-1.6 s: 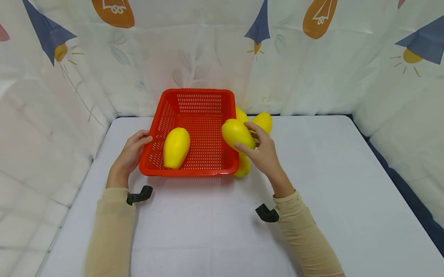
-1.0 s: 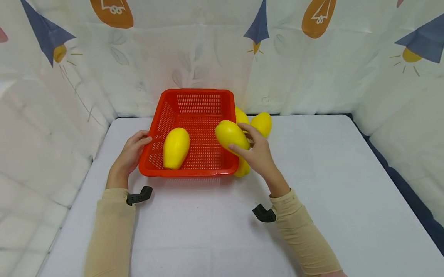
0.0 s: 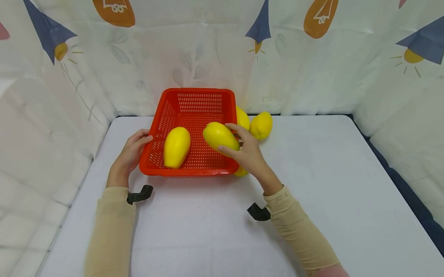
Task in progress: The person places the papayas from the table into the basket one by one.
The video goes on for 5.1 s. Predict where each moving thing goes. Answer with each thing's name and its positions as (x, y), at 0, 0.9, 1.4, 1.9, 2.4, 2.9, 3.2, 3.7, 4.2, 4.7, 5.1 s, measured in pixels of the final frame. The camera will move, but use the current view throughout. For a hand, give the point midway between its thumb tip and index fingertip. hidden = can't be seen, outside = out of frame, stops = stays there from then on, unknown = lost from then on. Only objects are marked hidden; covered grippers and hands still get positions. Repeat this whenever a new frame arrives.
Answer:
yellow papaya: (221, 138) (211, 143) (209, 146) (205, 148) (204, 150) (208, 161) stops
right hand: (215, 136) (203, 142) (200, 145) (196, 147) (194, 149) (196, 146) (199, 144) (205, 142) (214, 140) (221, 140) (225, 140)

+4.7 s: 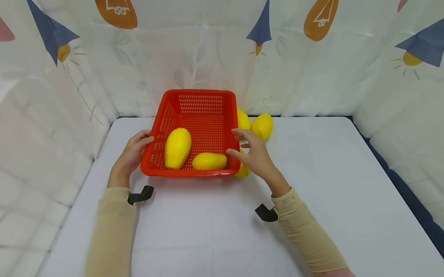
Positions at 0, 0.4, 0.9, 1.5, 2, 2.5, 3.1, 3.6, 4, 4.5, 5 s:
right hand: (222, 141) (226, 141) (232, 142) (238, 145) (238, 149) (237, 153) (235, 157) (234, 159) (232, 159) (233, 160) (237, 157)

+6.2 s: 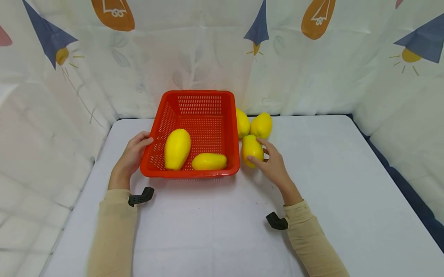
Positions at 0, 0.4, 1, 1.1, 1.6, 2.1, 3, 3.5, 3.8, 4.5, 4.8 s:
yellow papaya: (253, 152) (253, 149) (255, 147) (254, 147) (254, 144) (251, 141) (245, 137) (240, 136) (237, 135) (230, 135) (227, 136)
right hand: (246, 148) (248, 147) (249, 144) (249, 144) (248, 141) (246, 138) (239, 133) (233, 132) (230, 133) (222, 132) (218, 133)

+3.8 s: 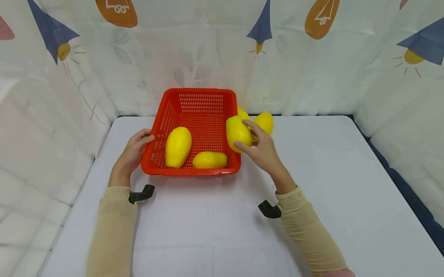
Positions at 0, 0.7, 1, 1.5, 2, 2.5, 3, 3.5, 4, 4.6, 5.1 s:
yellow papaya: (239, 134) (232, 134) (228, 134) (222, 137) (219, 139) (214, 142) (214, 144) (215, 143) (185, 118) stops
right hand: (232, 131) (224, 131) (220, 132) (213, 135) (209, 138) (204, 142) (204, 143) (205, 144) (210, 141) (218, 138) (224, 136)

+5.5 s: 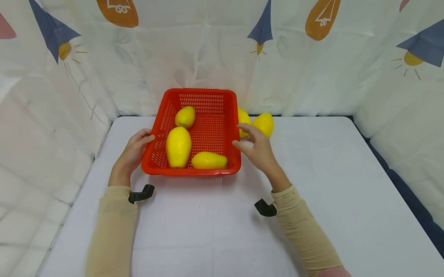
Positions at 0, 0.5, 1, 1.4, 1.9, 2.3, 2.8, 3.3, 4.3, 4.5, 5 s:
right hand: (229, 134) (233, 133) (238, 130) (241, 130) (244, 129) (246, 127) (248, 126) (253, 124) (259, 125) stops

